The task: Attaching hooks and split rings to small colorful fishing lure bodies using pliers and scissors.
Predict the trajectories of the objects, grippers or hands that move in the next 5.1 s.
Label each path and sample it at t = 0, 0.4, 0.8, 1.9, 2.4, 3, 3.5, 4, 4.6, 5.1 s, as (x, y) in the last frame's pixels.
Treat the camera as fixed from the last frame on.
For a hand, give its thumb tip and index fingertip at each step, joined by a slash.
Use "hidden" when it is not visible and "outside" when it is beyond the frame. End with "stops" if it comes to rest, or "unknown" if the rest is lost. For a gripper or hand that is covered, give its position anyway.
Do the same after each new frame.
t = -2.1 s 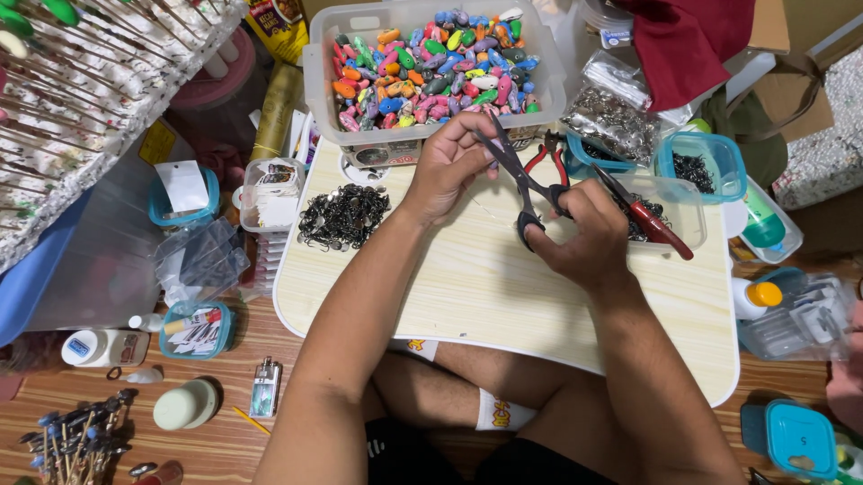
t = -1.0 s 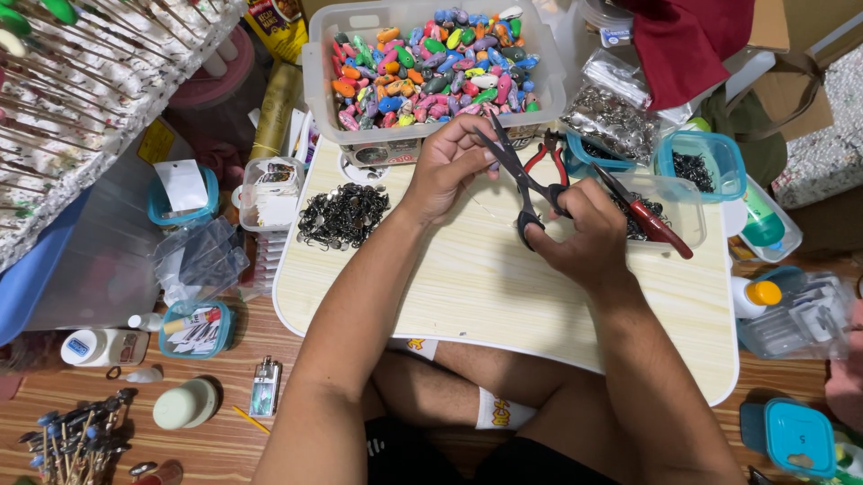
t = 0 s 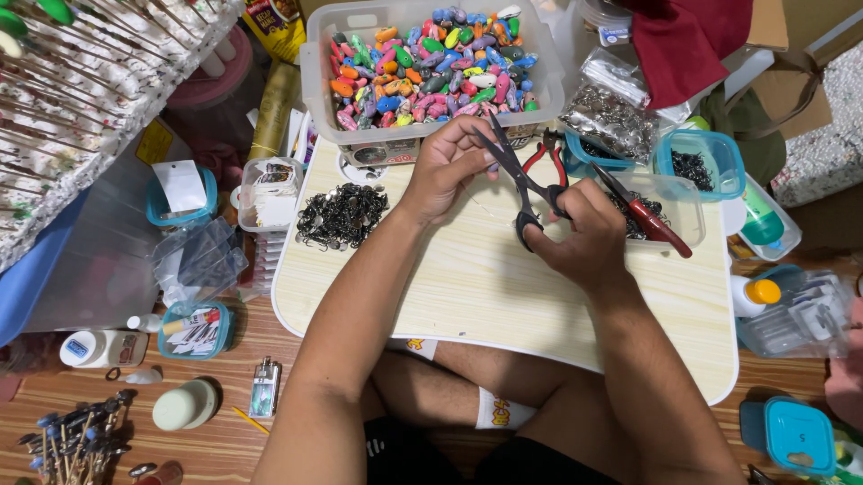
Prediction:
black scissors: (519, 178) (519, 177) (520, 180) (548, 164) (560, 156) (555, 157) (553, 158) (552, 157) (536, 161) (604, 146)
purple lure body: (489, 163) (491, 163) (492, 163) (506, 140) (506, 141) (506, 139) (507, 141) (509, 143) stops
left hand: (494, 152)/(493, 136) (492, 150)/(492, 135) (491, 150)/(492, 136) (513, 150)/(505, 124) (512, 148)/(504, 127) (513, 146)/(503, 121) (518, 149)/(507, 111) (522, 155)/(516, 122) (497, 140)/(507, 122) (522, 157)/(516, 132)
right hand: (518, 214)/(556, 221) (516, 215)/(555, 223) (518, 216)/(556, 228) (541, 200)/(566, 213) (551, 196)/(571, 214) (546, 199)/(568, 217) (545, 197)/(568, 215) (546, 195)/(564, 211) (534, 204)/(563, 208) (585, 182)/(620, 200)

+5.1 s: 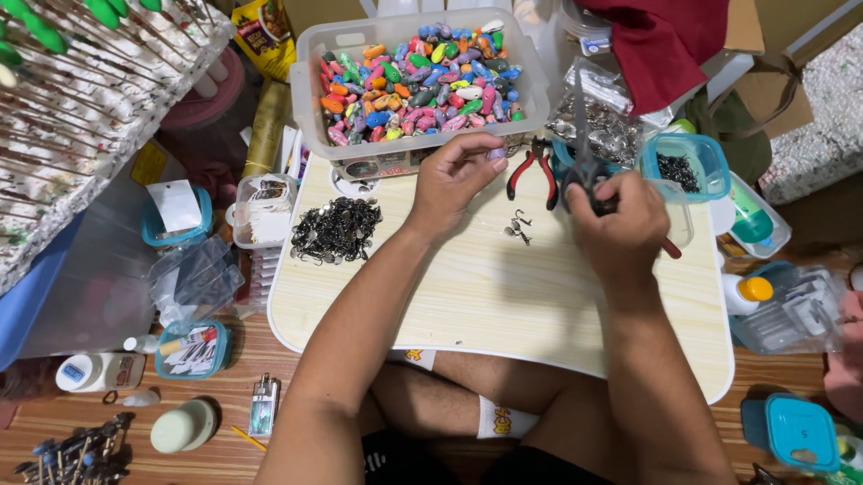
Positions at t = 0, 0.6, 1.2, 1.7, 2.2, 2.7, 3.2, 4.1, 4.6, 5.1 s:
black scissors: (584, 151) (633, 165) (631, 163) (638, 173) (635, 177) (631, 179) stops
purple lure body: (496, 154) (500, 155) (502, 180) (503, 198) (486, 183) (482, 178) (479, 179) (494, 149) stops
small hook with spinner blade: (516, 234) (516, 234) (516, 234) (520, 228) (516, 185) (516, 178) (517, 184) (581, 174) (540, 184) (521, 195)
left hand: (506, 164)/(499, 140) (508, 167)/(505, 141) (497, 193)/(511, 201) (512, 229)/(511, 225) (512, 190)/(509, 185) (511, 178)/(511, 177) (508, 178)/(511, 175) (493, 157)/(498, 125) (489, 149)/(500, 129) (477, 148)/(495, 130)
right hand: (569, 186)/(603, 202) (613, 187)/(631, 191) (615, 184)/(623, 184) (611, 179)/(622, 181) (608, 176)/(618, 180) (603, 169)/(613, 173) (520, 202)/(519, 199) (589, 179)/(591, 179) (538, 184)/(538, 179) (521, 201)/(521, 188)

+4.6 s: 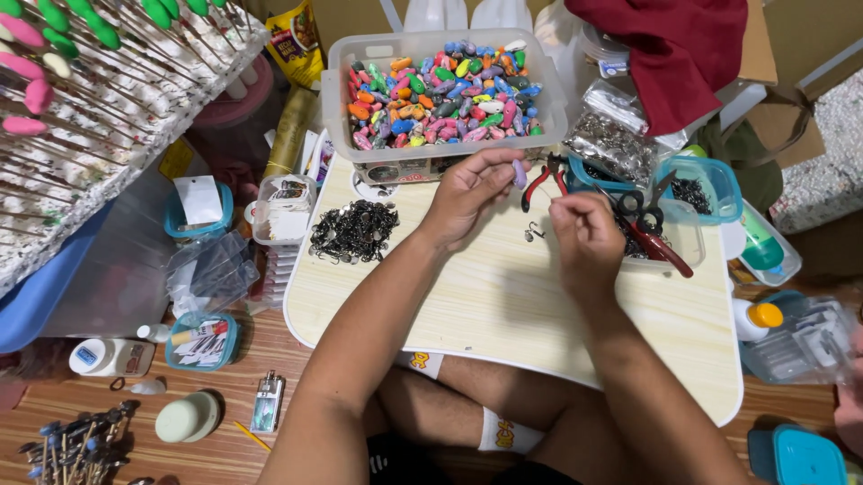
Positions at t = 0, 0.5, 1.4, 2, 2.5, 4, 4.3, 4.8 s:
purple lure body: (519, 172) (514, 175) (532, 202) (535, 204) (534, 204) (530, 217) (531, 217) (520, 198)
small hook with spinner blade: (558, 205) (540, 214) (532, 224) (533, 229) (533, 229) (530, 236) (530, 236) (519, 224)
left hand: (510, 169)/(521, 151) (498, 168)/(516, 152) (521, 193)/(537, 183) (523, 195)/(539, 185) (522, 194)/(539, 186) (517, 205)/(528, 201) (519, 207)/(527, 201) (509, 187)/(525, 178)
right hand: (555, 204)/(555, 200) (539, 220)/(539, 208) (533, 228)/(537, 220) (537, 231)/(540, 224) (538, 229)/(539, 223) (532, 233)/(535, 230) (531, 232)/(535, 228) (519, 229)/(523, 219)

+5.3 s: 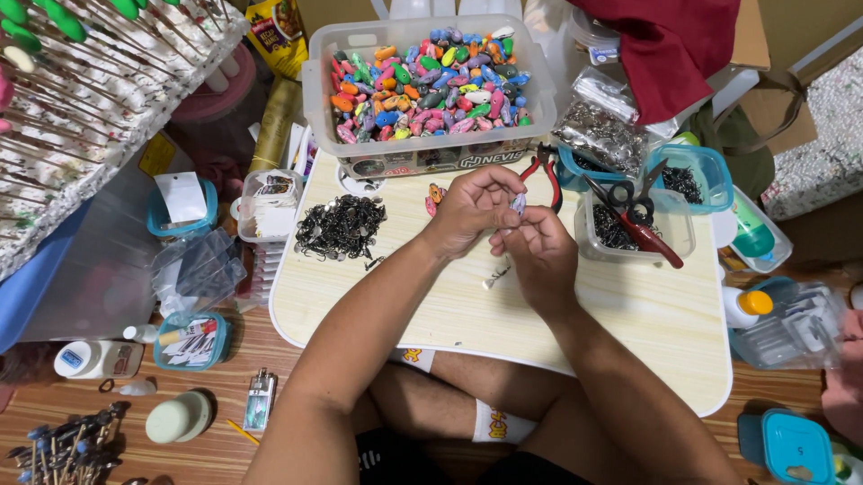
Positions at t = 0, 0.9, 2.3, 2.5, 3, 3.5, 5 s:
purple lure body: (518, 203) (504, 165) (507, 200) (512, 204) (513, 204) (511, 201) (490, 209)
small hook with spinner blade: (502, 271) (505, 218) (522, 203) (525, 210) hidden hidden (516, 225)
left hand: (522, 219)/(520, 188) (509, 174)/(502, 160) (514, 199)/(518, 190) (519, 206)/(521, 195) (523, 207)/(520, 200) (521, 207)/(520, 198) (508, 223)/(512, 212)
right hand: (506, 229)/(509, 219) (507, 221)/(509, 217) (526, 208)/(523, 185) (528, 205)/(527, 185) (532, 202)/(529, 201) (539, 202)/(535, 198) (526, 233)/(526, 231)

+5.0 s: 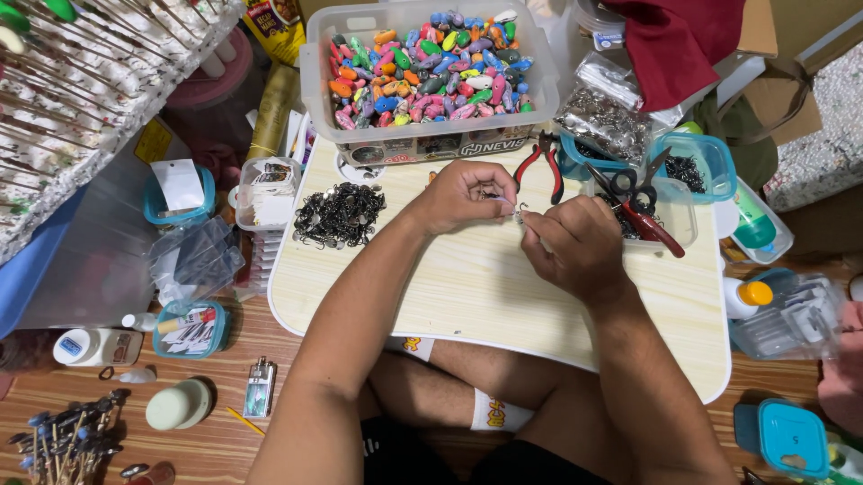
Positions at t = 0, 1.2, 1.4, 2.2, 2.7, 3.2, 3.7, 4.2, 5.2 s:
purple lure body: (491, 197) (519, 195) (539, 186) (538, 189) (540, 195) (546, 191) (547, 183) (550, 185) (535, 211)
left hand: (510, 212)/(513, 200) (526, 214)/(525, 187) (519, 195)/(520, 179) (525, 188)/(524, 185) (526, 190)/(526, 188) (529, 191)/(539, 183) (528, 186)/(531, 181) (529, 187)/(532, 182) (541, 207)/(545, 194)
right hand: (528, 221)/(528, 219) (534, 199)/(530, 183) (555, 191)/(549, 179) (547, 192)/(542, 183) (544, 195)/(539, 183) (549, 193)/(548, 182) (571, 183)/(568, 181) (577, 184)/(577, 181) (555, 193)/(554, 189)

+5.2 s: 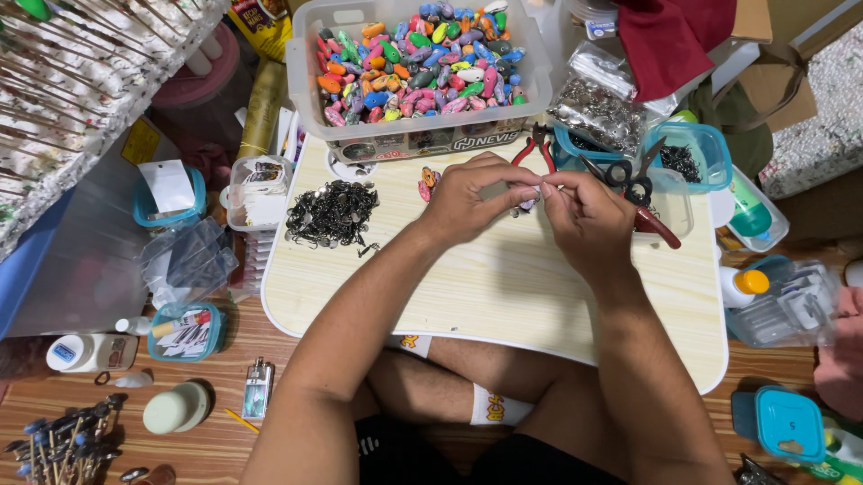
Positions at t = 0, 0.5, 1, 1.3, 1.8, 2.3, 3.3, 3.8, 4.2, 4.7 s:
purple lure body: (527, 202) (521, 198) (518, 199) (517, 199) (524, 200) (525, 202) (526, 206) (530, 179) (514, 167) (493, 142)
left hand: (533, 197)/(536, 184) (526, 188)/(529, 184) (528, 186)/(530, 185) (529, 188)/(529, 187) (531, 193)/(531, 181) (531, 191)/(532, 190) (533, 197)/(533, 187) (534, 192)/(512, 177) (518, 166)/(504, 151) (484, 138)/(489, 122)
right hand: (547, 183)/(545, 179) (546, 184)/(542, 182) (548, 181)/(545, 181) (546, 181)/(545, 180) (549, 181)/(546, 181) (546, 182)/(543, 181) (549, 182)/(548, 179) (561, 175)/(560, 171) (558, 188)/(543, 166) (494, 216)/(492, 206)

